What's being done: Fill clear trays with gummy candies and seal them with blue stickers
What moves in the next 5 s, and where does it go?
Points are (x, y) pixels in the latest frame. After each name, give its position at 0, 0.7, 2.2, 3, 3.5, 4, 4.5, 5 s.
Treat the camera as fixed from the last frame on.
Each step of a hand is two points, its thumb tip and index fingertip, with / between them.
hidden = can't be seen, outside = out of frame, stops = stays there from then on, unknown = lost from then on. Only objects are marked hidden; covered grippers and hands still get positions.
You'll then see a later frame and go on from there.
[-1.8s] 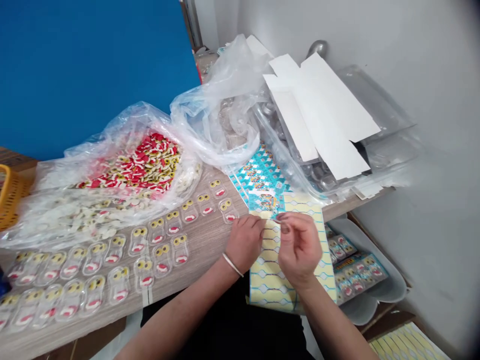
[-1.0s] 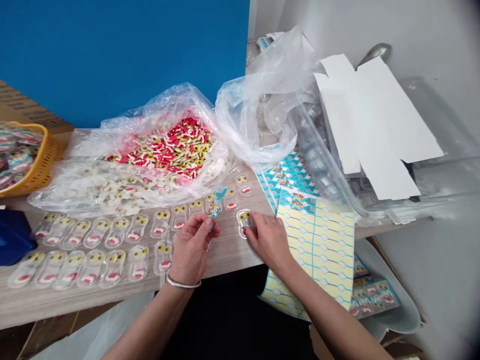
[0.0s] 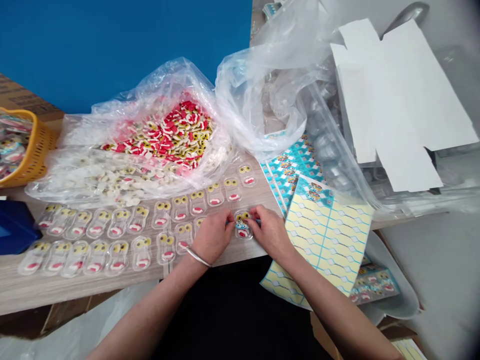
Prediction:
yellow sticker backing sheet: (323, 245) (323, 245) (323, 245) (323, 245) (323, 245) (323, 245) (319, 249) (336, 262)
clear gummy candy tray: (242, 225) (220, 264) (246, 237) (232, 243) outside hidden hidden hidden
blue sticker: (241, 226) (213, 262) (241, 235) (231, 241) hidden hidden hidden hidden
left hand: (232, 222)/(234, 225) (213, 282)/(211, 277) (236, 235)/(232, 226) (228, 246)/(232, 237) outside outside unknown
right hand: (248, 219)/(249, 215) (225, 254)/(227, 250) (250, 234)/(250, 234) (235, 240)/(234, 238) unknown

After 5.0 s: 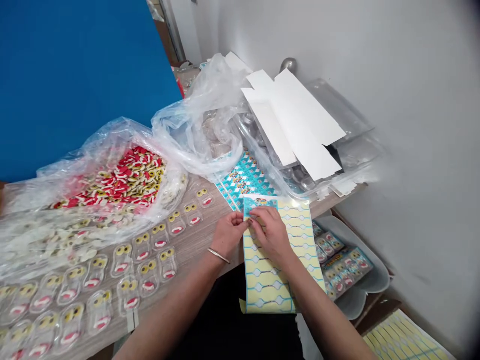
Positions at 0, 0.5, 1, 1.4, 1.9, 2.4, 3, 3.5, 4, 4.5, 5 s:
yellow sticker backing sheet: (281, 256) (270, 257) (269, 255) (269, 257) (266, 261) (269, 236) stops
clear gummy candy tray: (192, 215) (192, 215) (192, 215) (192, 215) (192, 215) (192, 215) (192, 215) (202, 240) (205, 244) (184, 305) (182, 297)
blue sticker: (259, 210) (239, 216) (236, 220) (241, 213) (255, 209) (160, 221) (190, 235) (198, 240) (200, 246) (175, 313) (169, 306)
left hand: (253, 224)/(249, 221) (246, 225)/(246, 222) (240, 225)/(239, 222) (239, 228)/(235, 222) (244, 232)/(249, 225) (162, 231)/(165, 233) (180, 242)/(183, 248) (190, 241)/(192, 243) (193, 248)/(192, 245) (179, 316)/(182, 313) (168, 305)/(172, 295)
right hand: (255, 222)/(249, 217) (243, 218)/(238, 221) (240, 220)/(235, 222) (246, 211)/(245, 215) (258, 213)/(257, 211) (193, 225)/(183, 218) (209, 228)/(201, 222) (206, 233)/(205, 231) (208, 238)/(206, 233) (190, 293)/(190, 288) (179, 289)/(189, 289)

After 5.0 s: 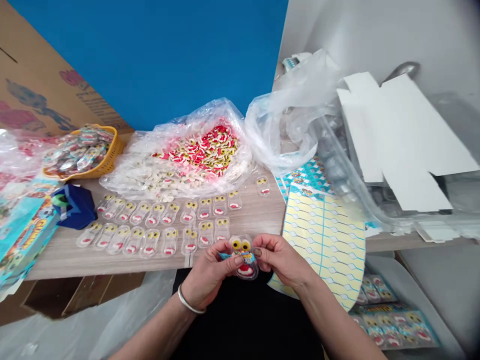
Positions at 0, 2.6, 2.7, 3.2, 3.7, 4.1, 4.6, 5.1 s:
yellow sticker backing sheet: (324, 245) (315, 242) (316, 246) (335, 256) (328, 258) (329, 257) (321, 252) (325, 245)
blue sticker: (307, 192) (307, 192) (307, 192) (306, 200) (297, 204) (292, 209) (303, 201) (317, 201)
left hand: (244, 257)/(241, 252) (260, 190)/(258, 183) (280, 202)/(277, 192) (309, 209)/(302, 207) (305, 211)/(301, 209) (303, 210)/(299, 206) (286, 211)/(291, 201) (297, 207)/(303, 210)
right hand: (252, 249)/(253, 254) (311, 219)/(313, 211) (311, 226)/(312, 216) (313, 209)/(306, 204) (306, 200)/(302, 206) (302, 205)/(294, 206) (315, 196)/(311, 201) (327, 213)/(325, 207)

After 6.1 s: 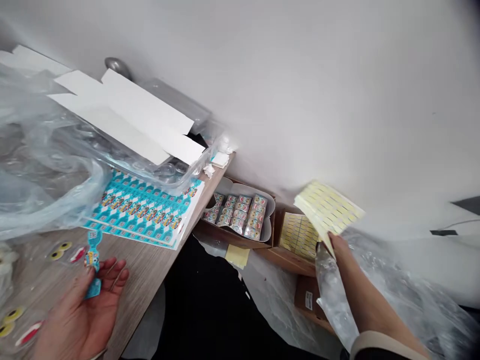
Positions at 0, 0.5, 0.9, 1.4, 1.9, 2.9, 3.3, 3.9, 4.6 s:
yellow sticker backing sheet: (283, 242) (315, 236) (305, 235) (294, 233) (283, 231) stops
clear gummy candy tray: (69, 252) (69, 252) (69, 252) (61, 258) (107, 284) (111, 285) (119, 283) outside outside
blue sticker: (93, 260) (111, 270) (35, 318) outside (20, 323) (102, 291) (112, 290) outside outside
left hand: (102, 268)/(104, 261) (117, 279)/(121, 273) (37, 328)/(43, 322) outside (14, 338)/(35, 337) (89, 298)/(85, 300) (101, 294)/(94, 295) outside outside

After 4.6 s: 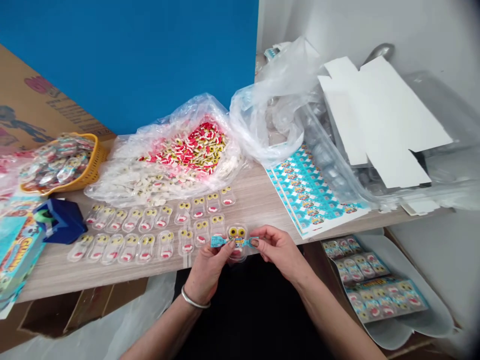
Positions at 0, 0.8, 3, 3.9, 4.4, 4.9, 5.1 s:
clear gummy candy tray: (237, 243) (257, 237) hidden hidden hidden hidden hidden
blue sticker: (235, 242) (251, 236) hidden hidden hidden hidden hidden
left hand: (237, 242)/(236, 245) (255, 235)/(254, 236) unknown
right hand: (251, 240)/(252, 238) (260, 231)/(257, 234) (229, 217)/(232, 216) (314, 221)/(312, 210) (291, 235)/(289, 225) (291, 218)/(298, 214) (300, 213)/(298, 214)

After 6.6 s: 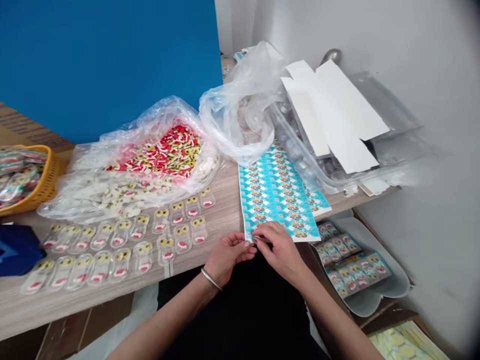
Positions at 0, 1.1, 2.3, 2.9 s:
blue sticker: (259, 236) (255, 236) (254, 226) (182, 237)
left hand: (254, 243)/(250, 241) (257, 238)/(256, 239) (245, 239)/(255, 239) (154, 241)/(169, 243)
right hand: (256, 239)/(252, 238) (257, 237)/(252, 239) (259, 240)/(254, 238) (195, 238)/(184, 235)

